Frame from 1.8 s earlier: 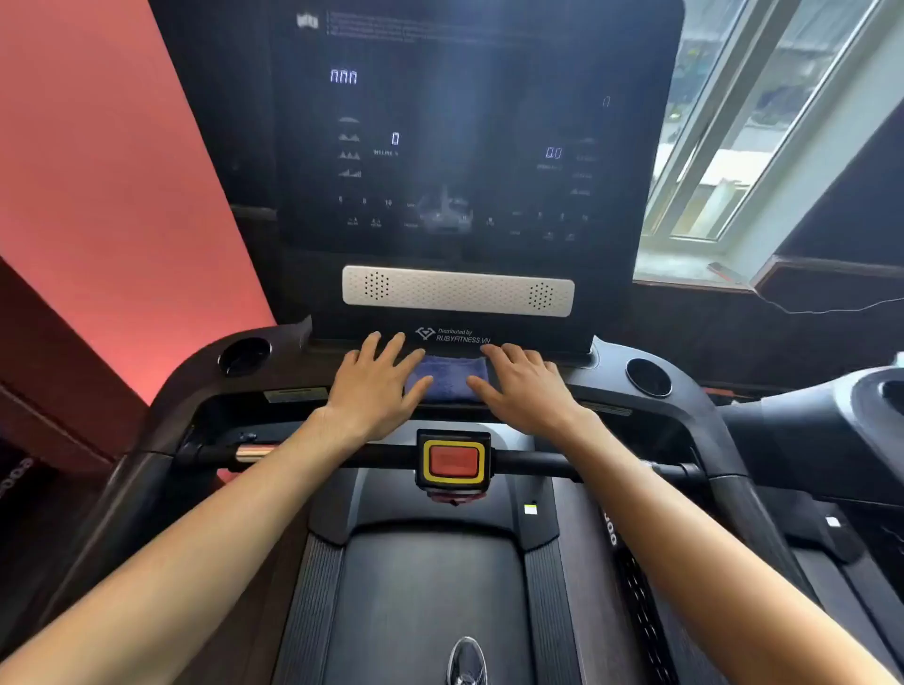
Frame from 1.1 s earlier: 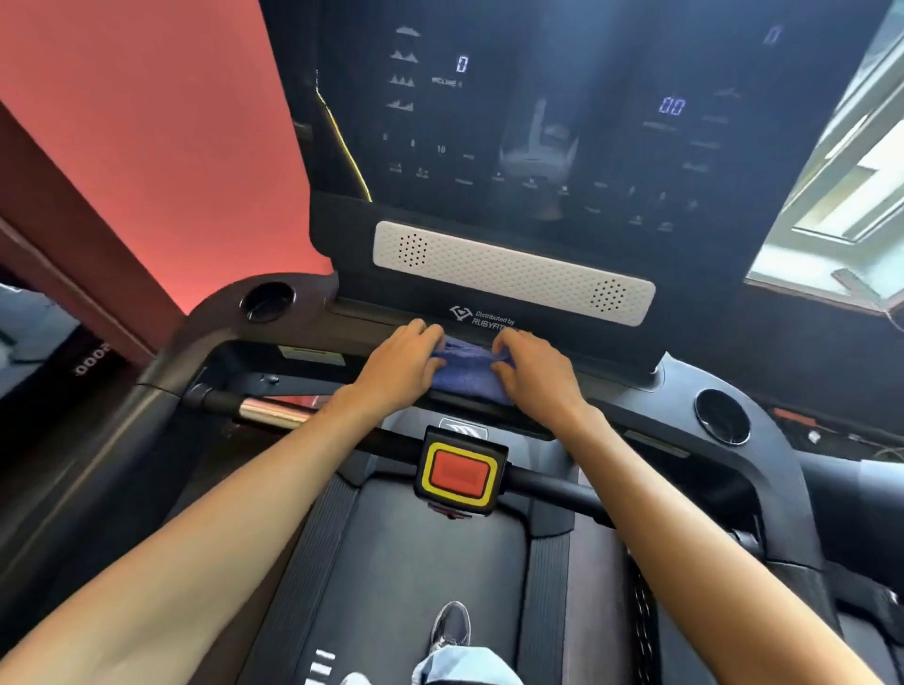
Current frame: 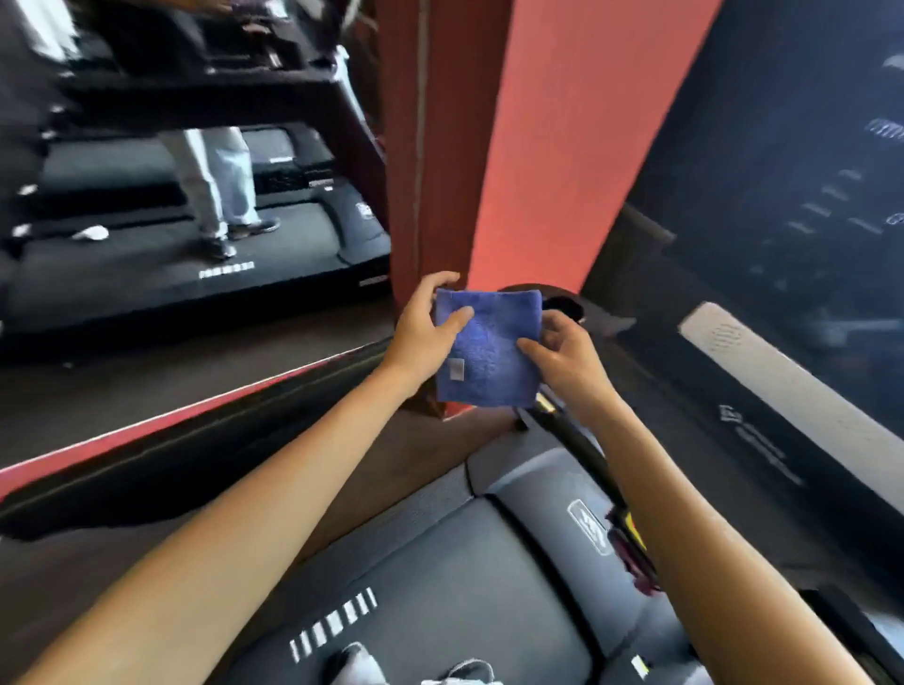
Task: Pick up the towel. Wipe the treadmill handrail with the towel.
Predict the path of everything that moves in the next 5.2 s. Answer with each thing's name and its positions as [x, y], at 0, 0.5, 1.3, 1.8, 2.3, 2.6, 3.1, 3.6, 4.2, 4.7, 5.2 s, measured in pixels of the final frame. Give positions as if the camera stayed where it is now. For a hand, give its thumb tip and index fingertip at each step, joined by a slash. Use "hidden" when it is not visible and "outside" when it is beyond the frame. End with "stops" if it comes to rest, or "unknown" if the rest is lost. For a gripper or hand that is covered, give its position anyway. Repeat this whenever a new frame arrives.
blue towel: [489, 347] [236, 373] [55, 505] [134, 469] [335, 365] [430, 316] [421, 323] [185, 427] [90, 466] [318, 371] [445, 310]
left hand: [464, 318]/[457, 282] [191, 388]/[177, 335] outside/[3, 515] [122, 498]/[108, 443] [350, 385]/[334, 352] [444, 357]/[425, 332] [424, 366]/[409, 329] [189, 454]/[175, 420] [83, 490]/[76, 468] [333, 382]/[318, 365] [453, 343]/[434, 322]
right hand: [524, 349]/[521, 334] [285, 361]/[275, 358] [106, 482]/[110, 480] [136, 478]/[133, 436] [358, 367]/[351, 357] [447, 340]/[442, 330] [431, 342]/[428, 339] [198, 447]/[202, 424] [86, 478]/[112, 459] [336, 368]/[334, 366] [456, 330]/[446, 319]

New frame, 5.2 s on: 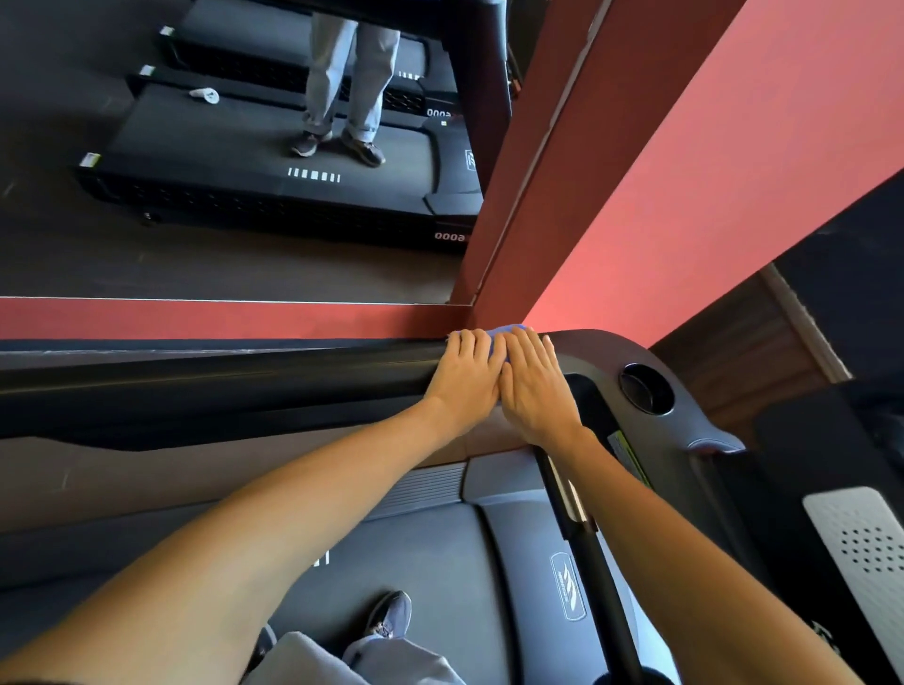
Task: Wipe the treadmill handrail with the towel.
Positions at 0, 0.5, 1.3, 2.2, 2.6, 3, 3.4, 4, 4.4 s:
blue towel: [503, 333] [427, 342] outside [437, 338] [488, 336] [378, 346] [101, 368] [19, 368] [298, 353]
left hand: [497, 378]/[484, 341] [407, 390]/[406, 334] outside [441, 397]/[425, 341] [471, 382]/[475, 337] [367, 394]/[380, 336] [78, 429]/[100, 365] [37, 445]/[25, 366] [301, 404]/[297, 341]
right hand: [506, 364]/[500, 343] [415, 376]/[423, 356] outside/[14, 383] [440, 373]/[435, 354] [487, 364]/[492, 353] [373, 386]/[393, 364] [75, 405]/[118, 368] [17, 428]/[39, 369] [298, 397]/[317, 355]

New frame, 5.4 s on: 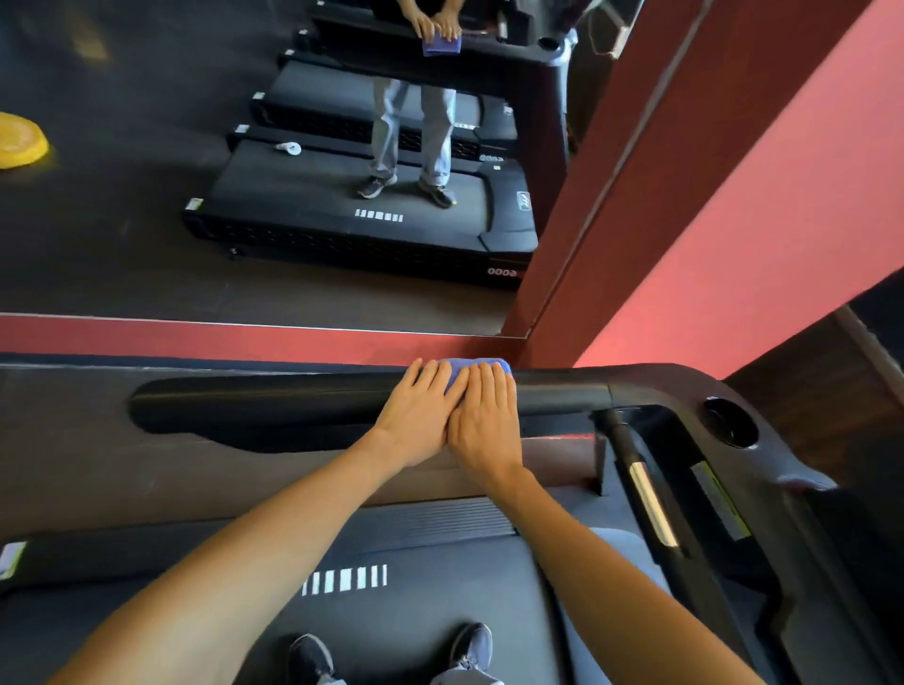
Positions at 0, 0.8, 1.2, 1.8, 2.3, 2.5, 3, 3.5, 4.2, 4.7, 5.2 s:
blue towel: [466, 370] [191, 374] [384, 372] [587, 367] [472, 370] [360, 370] [182, 373] [396, 368] [579, 367] [363, 372] [203, 375]
left hand: [451, 412]/[462, 365] [201, 438]/[195, 381] [386, 414]/[387, 363] [575, 406]/[575, 367] [444, 413]/[459, 362] [330, 434]/[344, 376] [185, 442]/[181, 382] [406, 425]/[403, 371] [561, 406]/[569, 360] [337, 424]/[350, 370] [191, 444]/[195, 379]
right hand: [457, 401]/[471, 380] [195, 418]/[209, 383] [381, 412]/[394, 376] [581, 401]/[589, 373] [458, 409]/[472, 388] [340, 419]/[361, 392] [185, 423]/[200, 374] [406, 410]/[417, 375] [569, 403]/[581, 377] [342, 414]/[362, 388] [197, 412]/[218, 383]

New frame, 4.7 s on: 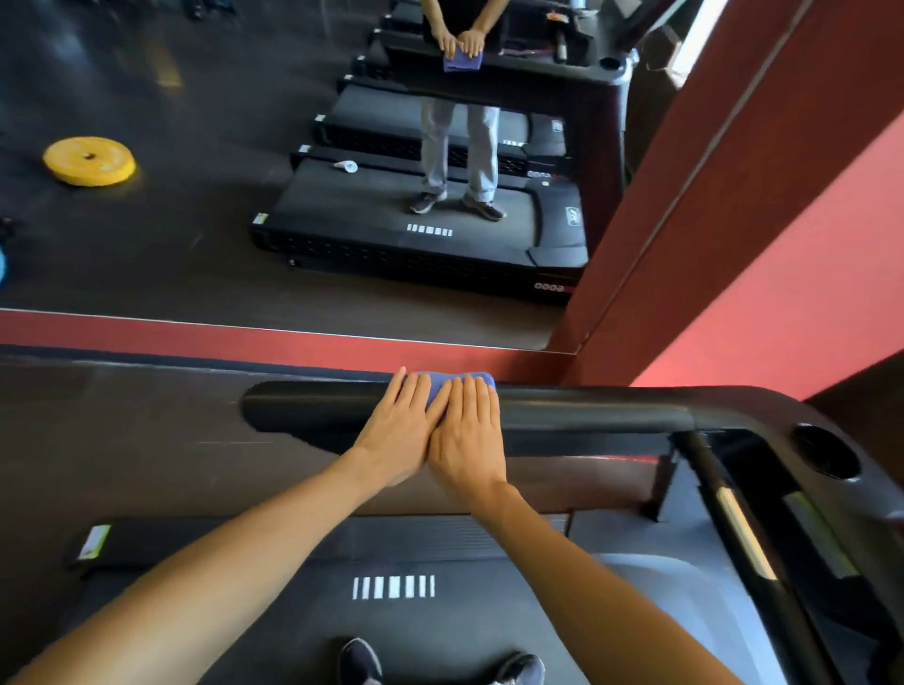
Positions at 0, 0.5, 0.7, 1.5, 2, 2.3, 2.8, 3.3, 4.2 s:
blue towel: [445, 383] [301, 380] [330, 379] [663, 384] [553, 383] [395, 383] [280, 382] [510, 385] [549, 385]
left hand: [418, 432]/[432, 380] [286, 444]/[292, 383] [335, 437]/[331, 382] [652, 429]/[649, 383] [534, 427]/[545, 373] [389, 444]/[395, 382] [300, 440]/[291, 387] [511, 425]/[507, 376] [525, 431]/[531, 383]
right hand: [428, 422]/[443, 398] [299, 414]/[314, 388] [338, 413]/[347, 383] [660, 416]/[660, 392] [543, 412]/[550, 394] [382, 418]/[405, 394] [279, 408]/[295, 393] [521, 406]/[513, 392] [534, 417]/[542, 397]

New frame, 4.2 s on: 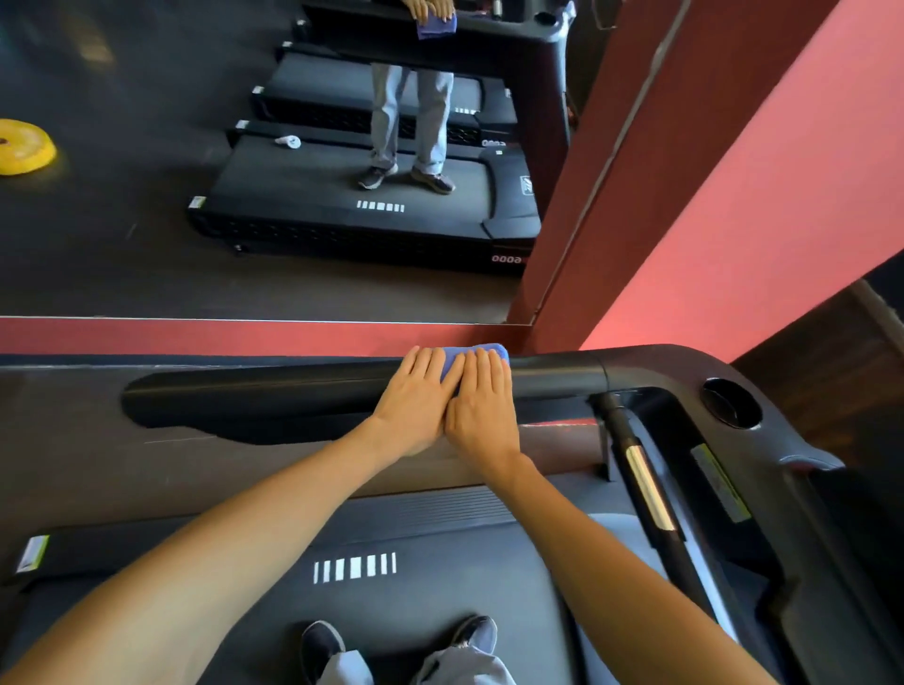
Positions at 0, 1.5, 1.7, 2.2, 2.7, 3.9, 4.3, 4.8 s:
blue towel: [463, 357] [521, 354] [578, 352] [462, 361] [169, 386] [556, 369] [509, 366] [507, 368]
left hand: [440, 405]/[444, 356] [515, 385]/[516, 351] [561, 384]/[560, 357] [440, 404]/[440, 356] [162, 418]/[169, 373] [507, 392]/[490, 354] [428, 378]/[414, 357] [428, 378]/[413, 362]
right hand: [447, 391]/[459, 370] [529, 375]/[523, 359] [573, 372]/[571, 358] [444, 384]/[456, 368] [148, 407]/[180, 382] [581, 384]/[575, 353] [498, 371]/[517, 358] [515, 364]/[529, 351]

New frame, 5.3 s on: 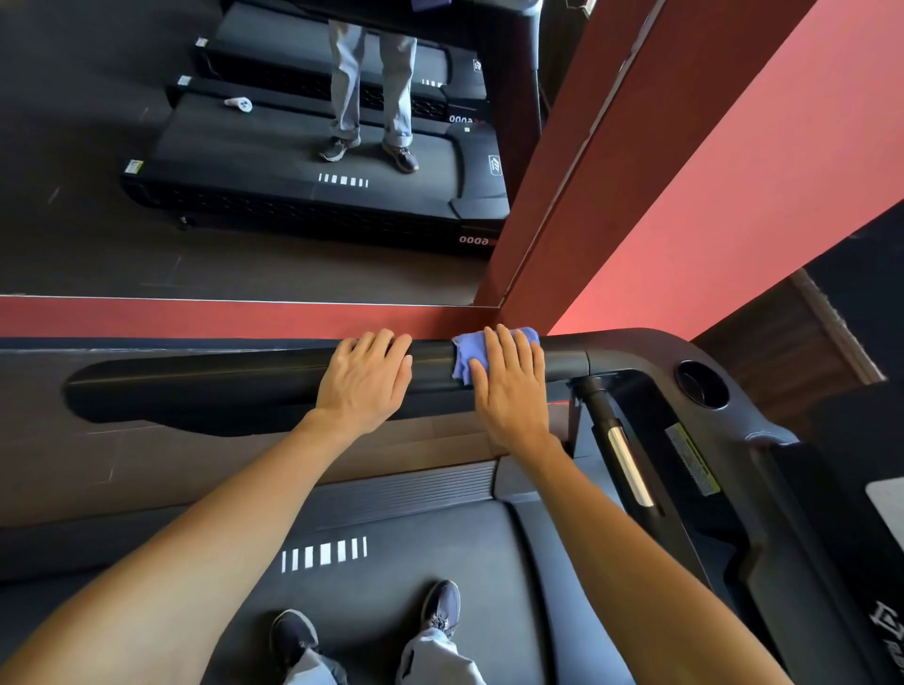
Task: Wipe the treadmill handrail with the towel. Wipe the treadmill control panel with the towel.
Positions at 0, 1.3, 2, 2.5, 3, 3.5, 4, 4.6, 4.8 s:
blue towel: [483, 353] [346, 352] [196, 363] [151, 367] [189, 359] [448, 342] [636, 421] [678, 488] [654, 490]
left hand: [403, 356]/[396, 344] [234, 354]/[223, 364] [100, 357]/[119, 380] [49, 349]/[97, 350] [158, 362]/[183, 348] [439, 343]/[463, 315] [618, 414]/[641, 411] [607, 403]/[603, 405] [608, 402]/[604, 397]
right hand: [479, 359]/[496, 333] [349, 353]/[339, 354] [188, 400]/[187, 366] [129, 416]/[117, 370] [212, 384]/[195, 368] [460, 366]/[460, 329] [630, 440]/[646, 424] [659, 517]/[676, 502] [625, 489]/[653, 486]

